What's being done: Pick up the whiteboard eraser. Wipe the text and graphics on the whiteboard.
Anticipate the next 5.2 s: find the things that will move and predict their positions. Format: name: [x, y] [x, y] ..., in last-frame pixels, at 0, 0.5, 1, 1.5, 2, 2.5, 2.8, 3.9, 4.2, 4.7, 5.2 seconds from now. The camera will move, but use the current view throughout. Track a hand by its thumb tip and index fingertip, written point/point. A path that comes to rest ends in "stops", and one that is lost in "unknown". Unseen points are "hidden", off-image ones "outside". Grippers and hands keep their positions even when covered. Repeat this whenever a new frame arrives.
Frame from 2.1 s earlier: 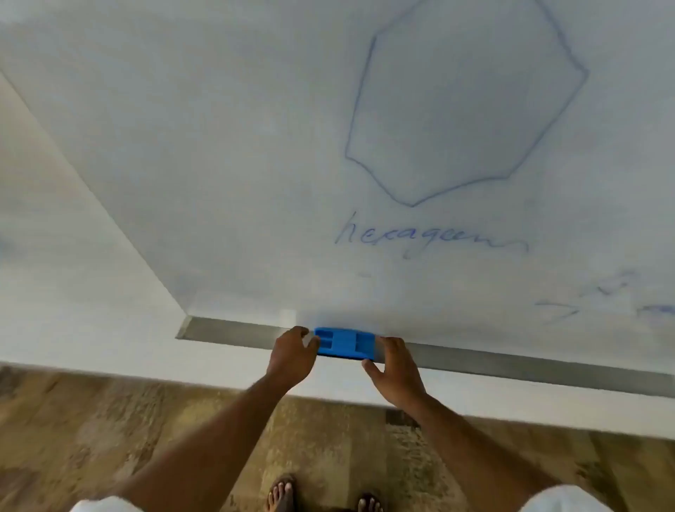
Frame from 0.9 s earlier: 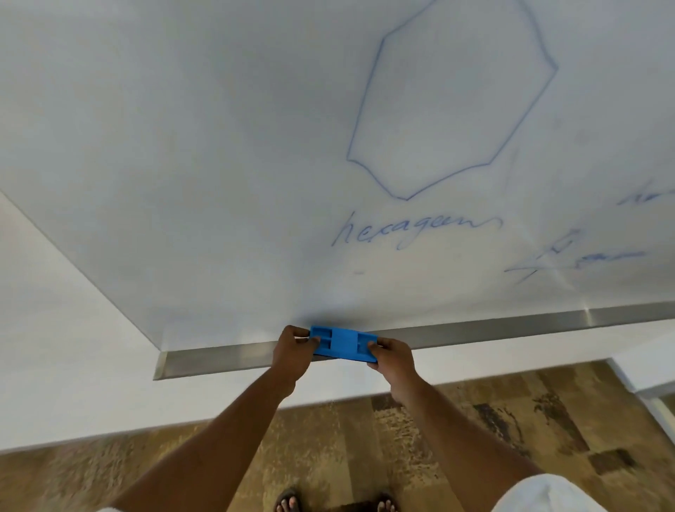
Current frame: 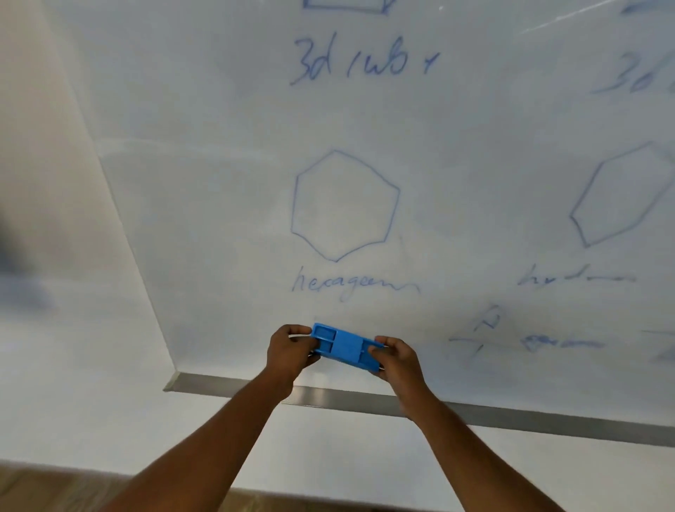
blue whiteboard eraser: [347, 347] [338, 297] [309, 197] [325, 50] outside outside outside outside outside outside outside
left hand: [313, 344]/[309, 334] [300, 281]/[299, 273] [273, 168]/[268, 157] outside outside outside outside outside stops
right hand: [371, 351]/[375, 341] [332, 317]/[350, 284] [292, 216]/[321, 184] [309, 76]/[344, 32] outside outside outside outside outside outside outside

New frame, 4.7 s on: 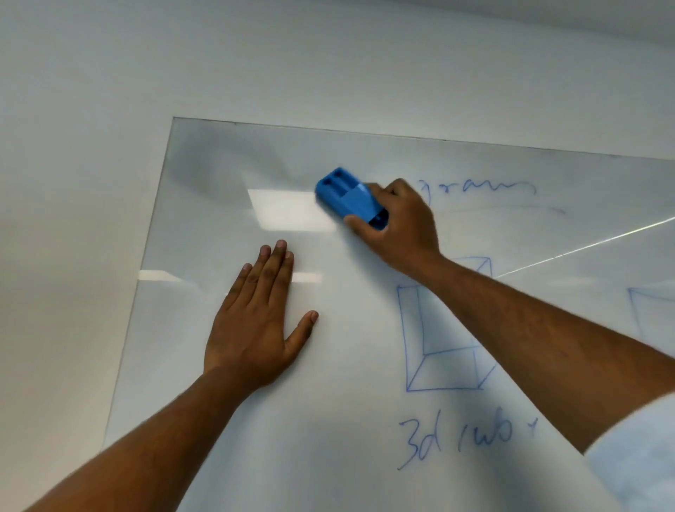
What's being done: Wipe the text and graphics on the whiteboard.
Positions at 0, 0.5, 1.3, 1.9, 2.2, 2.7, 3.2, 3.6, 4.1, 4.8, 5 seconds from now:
blue whiteboard eraser: [353, 200] [346, 214] [460, 179] [500, 177] [390, 205] [438, 224] [529, 206] [536, 184] [496, 226] [419, 333] [461, 233]
left hand: [311, 307]/[284, 249] [309, 306]/[282, 248] [310, 307]/[282, 248] [362, 284]/[334, 234] [363, 284]/[336, 232] [360, 285]/[333, 235] [355, 320]/[330, 268] [355, 319]/[332, 268] [355, 320]/[333, 268] [336, 363]/[318, 308] [336, 363]/[319, 307]
right hand: [348, 215]/[368, 185] [345, 231]/[364, 197] [450, 194]/[477, 185] [486, 186]/[515, 185] [391, 220]/[405, 187] [438, 243]/[450, 210] [523, 219]/[546, 203] [528, 196]/[552, 191] [490, 241]/[514, 217] [425, 354]/[421, 305] [456, 250]/[476, 222]

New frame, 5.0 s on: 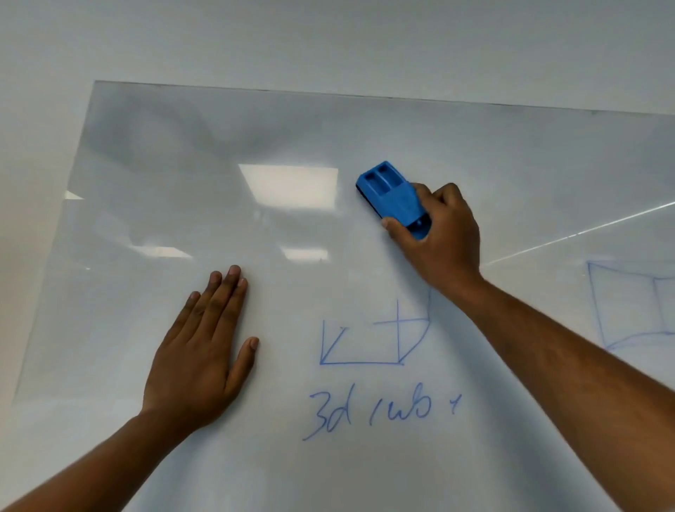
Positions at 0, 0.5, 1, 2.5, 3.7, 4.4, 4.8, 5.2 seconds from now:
blue whiteboard eraser: [394, 200] [380, 218] [359, 314] [385, 416] outside outside outside outside
left hand: [250, 334]/[236, 278] [248, 336]/[233, 282] [246, 339]/[229, 285] [282, 381]/[266, 324] [244, 509]/[233, 431] [220, 474]/[203, 402] [212, 471]/[201, 405] outside/[195, 511]
right hand: [387, 218]/[412, 187] [373, 238]/[393, 200] [360, 333]/[370, 286] [386, 431]/[393, 375] outside/[405, 467] outside outside/[328, 475] outside

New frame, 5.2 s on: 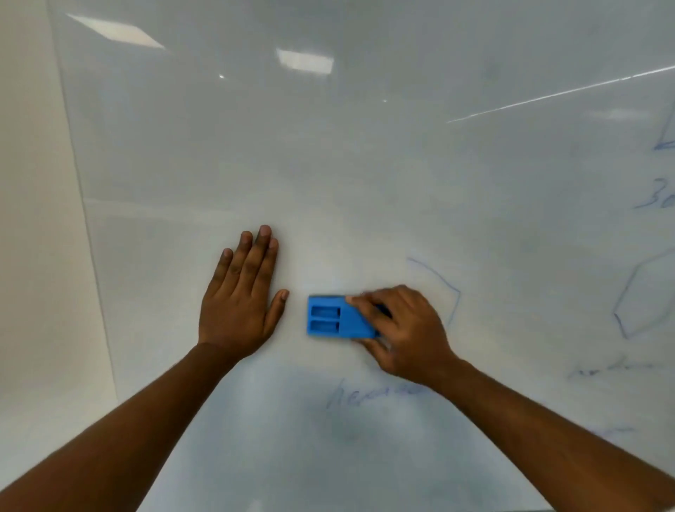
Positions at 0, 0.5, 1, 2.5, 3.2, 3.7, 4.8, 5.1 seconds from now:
blue whiteboard eraser: [351, 318] [341, 389] [402, 320] [415, 431] [442, 440] [417, 433] [407, 390] [352, 448]
left hand: [281, 283]/[266, 234] [280, 287]/[263, 241] [317, 306]/[311, 261] [305, 353]/[300, 313] [305, 354]/[296, 316] [306, 352]/[297, 316] [261, 338]/[256, 296] [264, 340]/[261, 299]
right hand: [358, 322]/[357, 291] [350, 397]/[344, 368] [405, 331]/[420, 299] [423, 433]/[419, 410] [445, 450]/[449, 419] [408, 452]/[433, 432] [394, 407]/[431, 388] [360, 466]/[363, 425]

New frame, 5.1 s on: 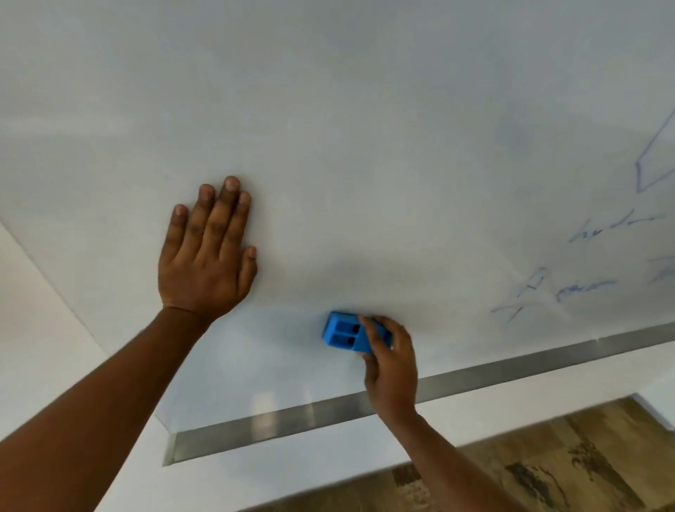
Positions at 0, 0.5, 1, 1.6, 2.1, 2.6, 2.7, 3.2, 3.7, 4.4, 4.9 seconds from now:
blue whiteboard eraser: [358, 334] [335, 350] [323, 299] [355, 249] [401, 242] [427, 319] [457, 274] [489, 281] outside outside outside
left hand: [242, 241]/[226, 189] [240, 240]/[225, 191] [241, 239]/[225, 191] [241, 240]/[226, 191] [239, 238]/[219, 187] [388, 208]/[391, 158] [412, 192]/[415, 140] [437, 181]/[442, 127] [555, 8]/outside outside outside
right hand: [366, 347]/[367, 313] [357, 354]/[327, 336] [341, 302]/[315, 281] [375, 257]/[381, 226] [422, 240]/[418, 211] [441, 311]/[425, 302] [474, 268]/[465, 251] [502, 274]/[497, 257] outside [670, 23]/outside outside

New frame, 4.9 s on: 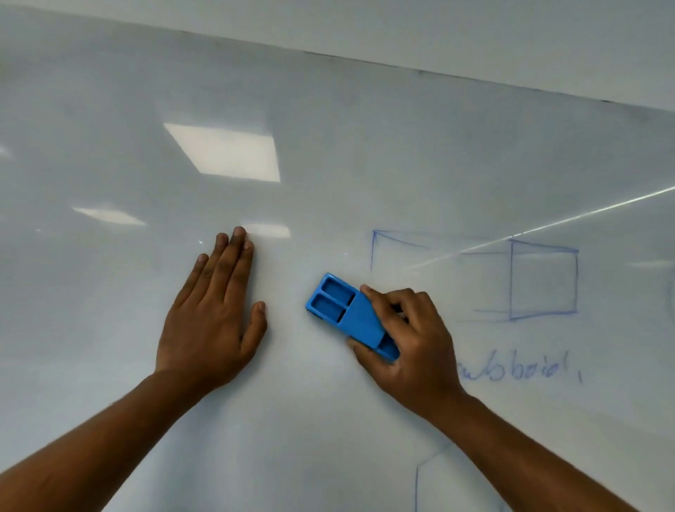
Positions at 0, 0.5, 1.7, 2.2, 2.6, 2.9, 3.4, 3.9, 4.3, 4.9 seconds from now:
blue whiteboard eraser: [356, 317] [359, 272] [615, 251] [620, 300] [429, 379] [545, 374] [596, 410] [559, 416] outside outside
left hand: [260, 299]/[241, 241] [258, 301]/[241, 242] [315, 353]/[305, 286] [310, 392]/[296, 329] [312, 393]/[299, 328] [309, 390]/[296, 328] [300, 488]/[294, 420] outside/[296, 488] outside/[293, 506] outside/[289, 507]
right hand: [355, 334]/[372, 282] [361, 287]/[375, 238] [594, 256]/[634, 261] [593, 302]/[634, 301] [428, 394]/[454, 349] [522, 383]/[567, 378] [569, 413]/[617, 411] [533, 424]/[582, 414] outside outside

